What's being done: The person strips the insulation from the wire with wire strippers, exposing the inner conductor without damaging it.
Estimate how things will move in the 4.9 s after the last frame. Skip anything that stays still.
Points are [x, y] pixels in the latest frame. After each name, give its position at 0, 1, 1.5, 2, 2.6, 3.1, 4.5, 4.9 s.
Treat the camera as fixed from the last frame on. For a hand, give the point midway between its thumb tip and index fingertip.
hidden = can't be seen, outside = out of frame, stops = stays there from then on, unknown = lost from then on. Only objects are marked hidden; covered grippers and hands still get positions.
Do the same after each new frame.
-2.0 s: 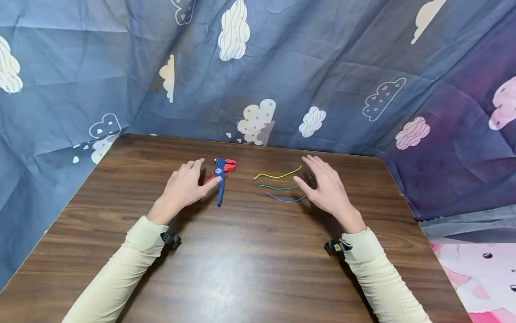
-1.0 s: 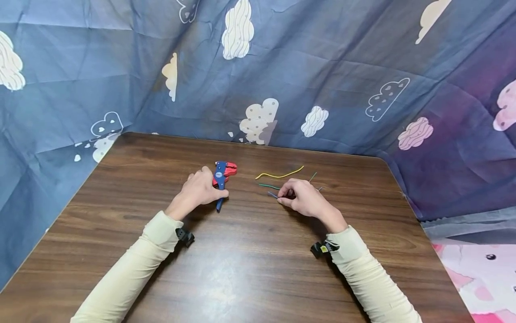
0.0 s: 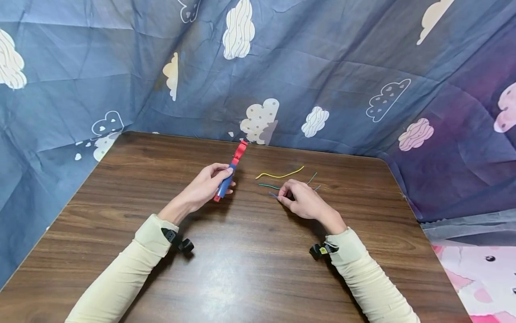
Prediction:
red and blue wire stripper: [232, 168] [232, 175] [237, 181] [237, 186] [237, 188] [238, 190] [237, 190] [243, 191]
blue wire: [295, 199] [296, 186] [294, 172] [285, 166] [280, 172] [280, 173] stops
left hand: [240, 169] [244, 172] [247, 179] [248, 190] [244, 193] [244, 194] [241, 197] [254, 195]
right hand: [288, 198] [284, 180] [286, 168] [284, 167] [280, 172] [278, 172] [274, 177] [277, 173]

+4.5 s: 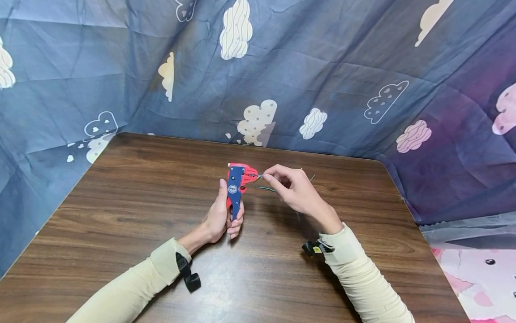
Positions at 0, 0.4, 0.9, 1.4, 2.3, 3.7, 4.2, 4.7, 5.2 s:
left hand: [238, 199] [252, 197] [246, 196] [245, 194] [245, 194] [246, 194] [242, 196] [246, 195] [249, 194]

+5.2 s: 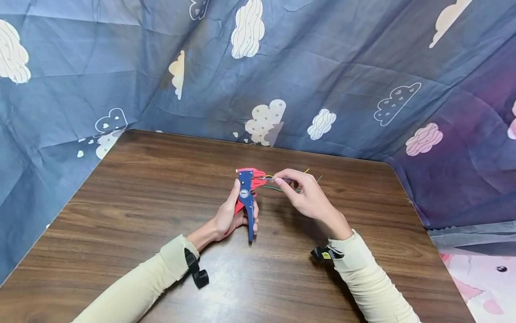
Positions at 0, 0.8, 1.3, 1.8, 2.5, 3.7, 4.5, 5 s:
blue wire: [288, 180] [289, 183] [289, 183] [289, 183] [289, 182] [291, 198] [291, 203] [291, 203]
right hand: [282, 182] [284, 183] [284, 183] [284, 183] [284, 182] [285, 199] [285, 189] [289, 192]

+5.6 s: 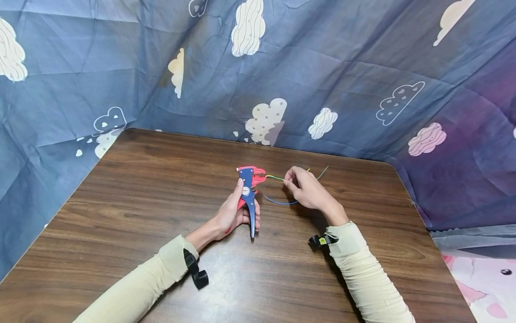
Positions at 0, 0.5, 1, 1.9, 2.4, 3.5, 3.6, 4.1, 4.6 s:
green wire: [300, 182] [294, 172] [292, 174] [290, 178] stops
left hand: [259, 194] [258, 194] [257, 195] [255, 194] [255, 195] [259, 203] [261, 203] [266, 202] [267, 202]
right hand: [293, 182] [291, 172] [289, 174] [286, 177] stops

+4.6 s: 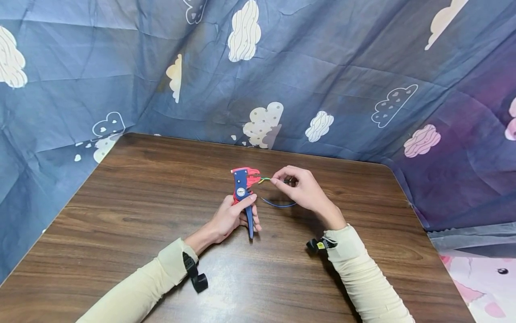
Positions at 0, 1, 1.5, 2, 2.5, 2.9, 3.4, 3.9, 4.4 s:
green wire: [288, 181] [291, 187] [290, 191] [289, 196] stops
right hand: [281, 181] [285, 185] [285, 191] [284, 196] [284, 195] [285, 194] [285, 183] stops

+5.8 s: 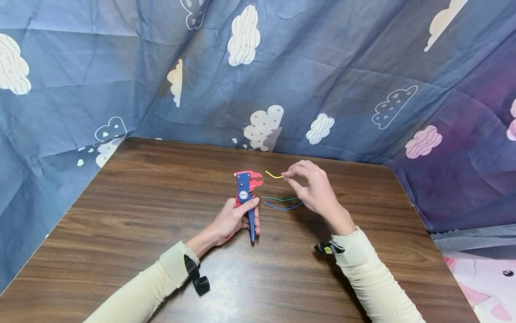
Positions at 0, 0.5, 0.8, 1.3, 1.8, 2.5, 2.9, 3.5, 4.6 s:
yellow wire: [290, 175] [289, 179] [288, 181] [287, 181] [287, 181] [286, 182] [286, 184] [285, 189] [282, 194]
right hand: [292, 178] [294, 182] [292, 184] [291, 184] [291, 184] [289, 185] [287, 187] [285, 190] [282, 193]

